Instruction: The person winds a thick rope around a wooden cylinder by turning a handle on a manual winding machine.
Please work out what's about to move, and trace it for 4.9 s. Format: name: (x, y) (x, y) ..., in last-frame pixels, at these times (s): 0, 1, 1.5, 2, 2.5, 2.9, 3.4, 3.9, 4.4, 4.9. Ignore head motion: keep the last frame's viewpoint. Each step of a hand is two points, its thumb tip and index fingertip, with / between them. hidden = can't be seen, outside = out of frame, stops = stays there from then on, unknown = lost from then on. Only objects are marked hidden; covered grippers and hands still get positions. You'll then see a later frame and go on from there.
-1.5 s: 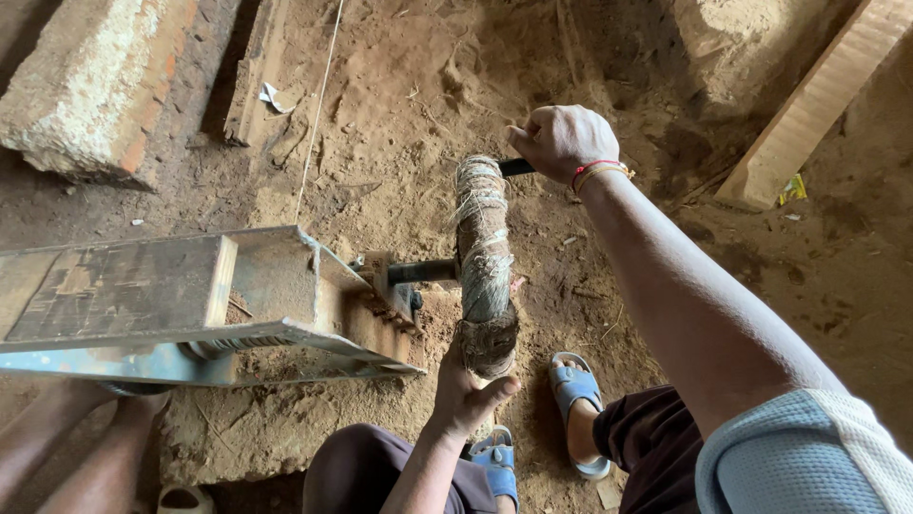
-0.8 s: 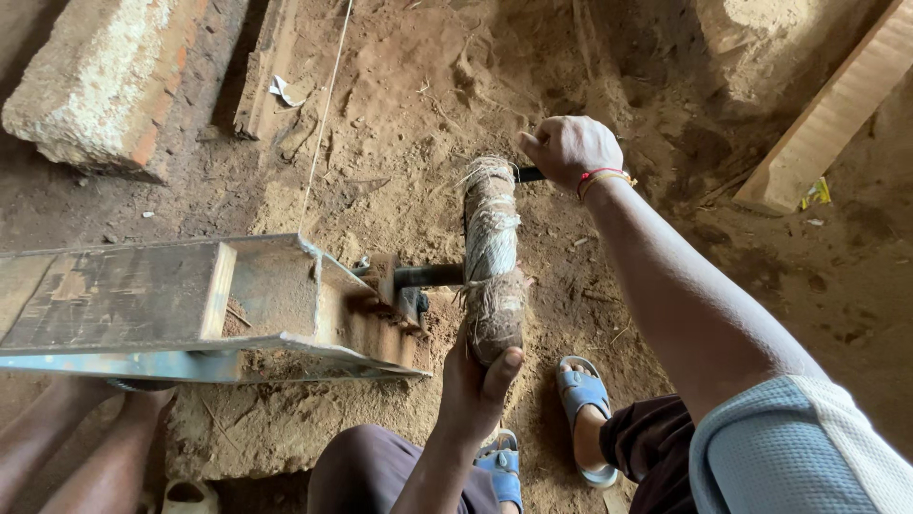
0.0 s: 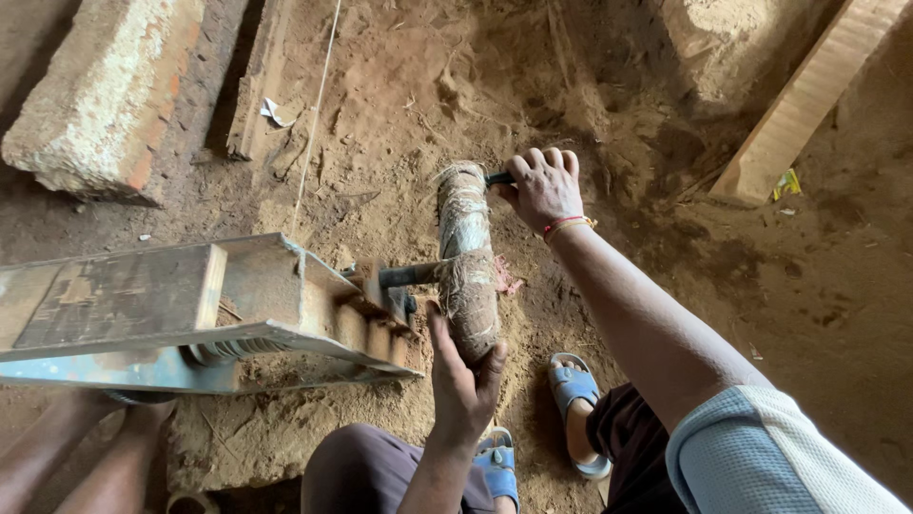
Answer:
left hand: (499, 346)/(432, 302) (483, 250)/(419, 210) (479, 216)/(423, 179) (472, 195)/(439, 183) (465, 223)/(418, 183) (479, 292)/(430, 236) (485, 309)/(435, 260) (475, 266)/(425, 204) (461, 230)/(434, 176) (455, 211)/(433, 169)
right hand: (495, 188)/(512, 173) (492, 229)/(510, 218) (496, 258)/(512, 246) (495, 275)/(511, 265) (494, 286)/(511, 277) (490, 302)/(510, 286) (493, 317)/(513, 305) (498, 348)/(520, 334) (508, 367)/(525, 353) (509, 370)/(526, 358)

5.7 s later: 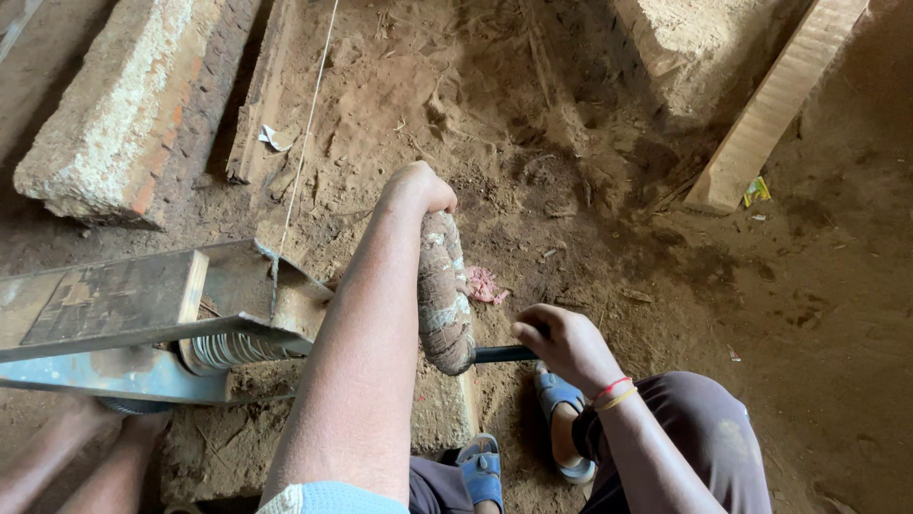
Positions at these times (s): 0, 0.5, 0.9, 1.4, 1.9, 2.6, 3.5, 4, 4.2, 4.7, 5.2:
rope-wrapped hand wheel with crank handle: (444, 277) (442, 279) (439, 280) (443, 270) (446, 285) (436, 275) (430, 276) (426, 272) (424, 268) (429, 269) (435, 268)
left hand: (445, 213)/(428, 195) (446, 205)/(433, 202) (451, 201)/(433, 191) (463, 268)/(399, 208) (452, 252)/(409, 184) (453, 220)/(418, 182) (434, 172)/(424, 179) (437, 351)/(429, 305) (445, 366)/(441, 323) (455, 364)/(454, 339) (453, 356)/(448, 337)
right hand: (518, 330)/(523, 323) (579, 298)/(537, 298) (602, 298)/(551, 298) (616, 276)/(562, 271) (575, 251)/(545, 251) (489, 220)/(508, 229) (478, 173)/(500, 190) (475, 148)/(497, 166) (472, 139)/(494, 159) (473, 129)/(495, 148) (481, 126)/(499, 139)

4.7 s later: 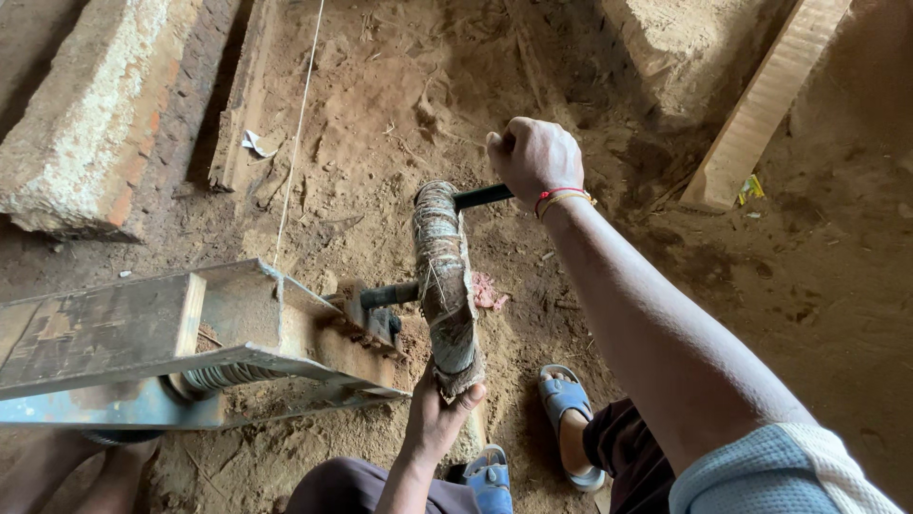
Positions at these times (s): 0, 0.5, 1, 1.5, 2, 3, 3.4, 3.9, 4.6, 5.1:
left hand: (479, 388)/(472, 359) (479, 381)/(466, 356) (480, 387)/(478, 356) (479, 360)/(463, 339) (468, 337)/(453, 320) (446, 251)/(436, 305) (440, 215)/(453, 252) (442, 196)/(450, 232) (484, 304)/(424, 242) (466, 296)/(428, 226)
right hand: (489, 137)/(511, 156) (494, 133)/(511, 146) (495, 140)/(513, 151) (491, 146)/(510, 157) (473, 206)/(495, 193) (478, 243)/(496, 232) (481, 266)/(498, 254) (484, 279)/(504, 269) (485, 293)/(502, 282) (488, 307)/(505, 296)

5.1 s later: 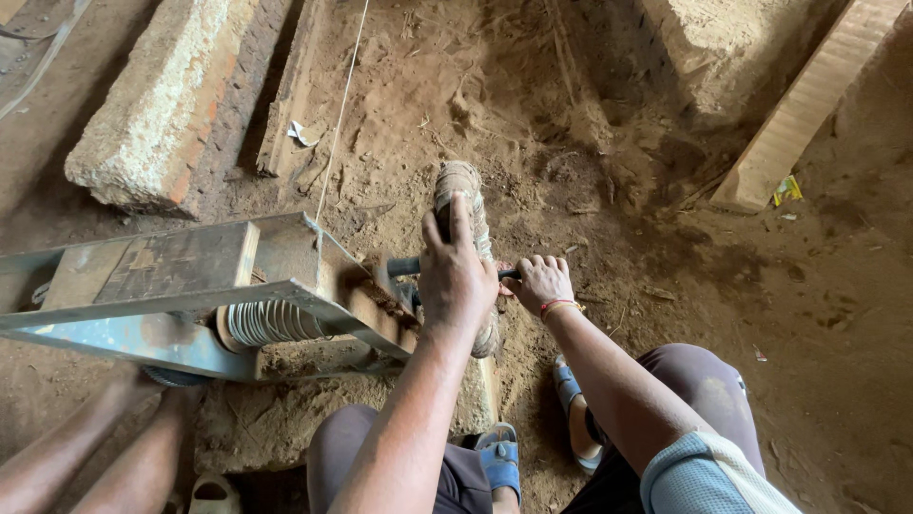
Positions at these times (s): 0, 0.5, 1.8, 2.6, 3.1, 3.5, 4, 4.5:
left hand: (480, 255)/(449, 189) (470, 238)/(444, 170) (475, 261)/(451, 197) (460, 232)/(446, 174) (471, 219)/(445, 162) (461, 228)/(450, 177) (472, 194)/(435, 181) (467, 202)/(450, 169)
right hand: (504, 280)/(521, 272) (504, 294)/(523, 285) (504, 332)/(526, 323) (458, 426)/(457, 412) (449, 429)/(445, 426) (443, 441)/(438, 439) (481, 400)/(482, 404) (620, 297)/(561, 289)

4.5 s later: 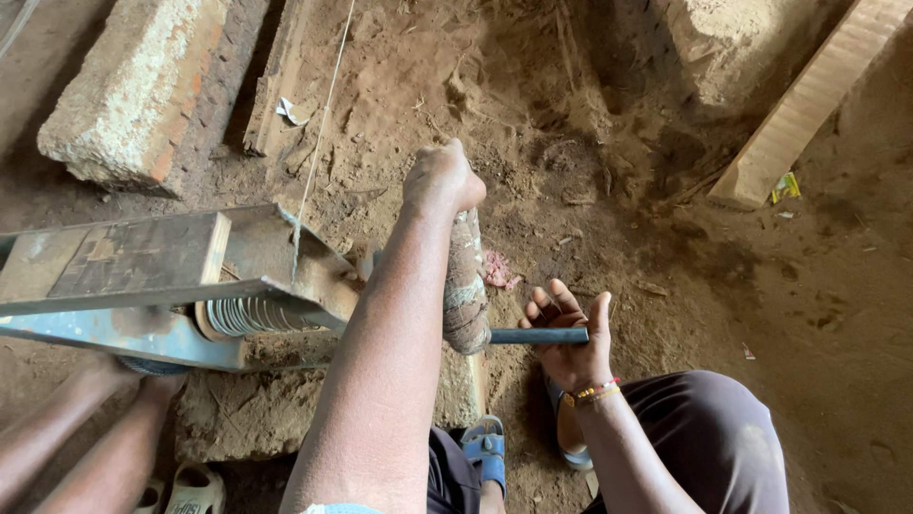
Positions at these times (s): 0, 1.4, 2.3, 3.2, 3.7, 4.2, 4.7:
left hand: (460, 190)/(442, 155) (482, 181)/(473, 185) (452, 336)/(464, 298) (456, 318)/(466, 329) (451, 327)/(456, 287) (456, 334)/(452, 285) (469, 361)/(467, 306)
right hand: (615, 294)/(554, 284) (609, 265)/(585, 258) (618, 234)/(596, 237) (580, 172)/(568, 191) (567, 142)/(559, 171) (567, 106)/(557, 139) (564, 88)/(556, 128)

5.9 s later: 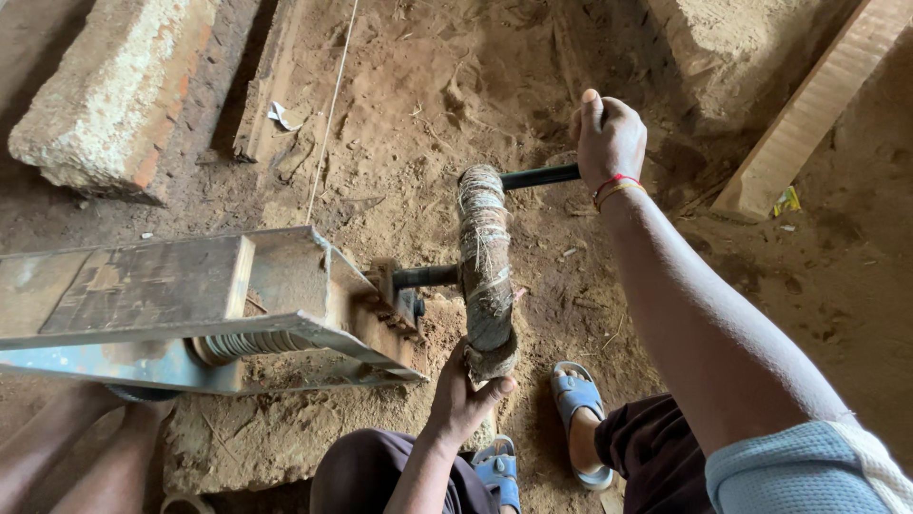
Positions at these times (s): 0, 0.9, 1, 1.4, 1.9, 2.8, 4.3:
left hand: (509, 384)/(497, 345) (511, 370)/(500, 344) (513, 365)/(499, 340) (500, 354)/(498, 347) (496, 327)/(492, 328) (519, 282)/(450, 224) (502, 221)/(445, 173)
right hand: (589, 89)/(581, 130) (580, 98)/(573, 135) (574, 102)/(573, 131) (520, 178)/(538, 170) (518, 190)/(534, 177) (515, 208)/(533, 199) (516, 254)/(532, 243)

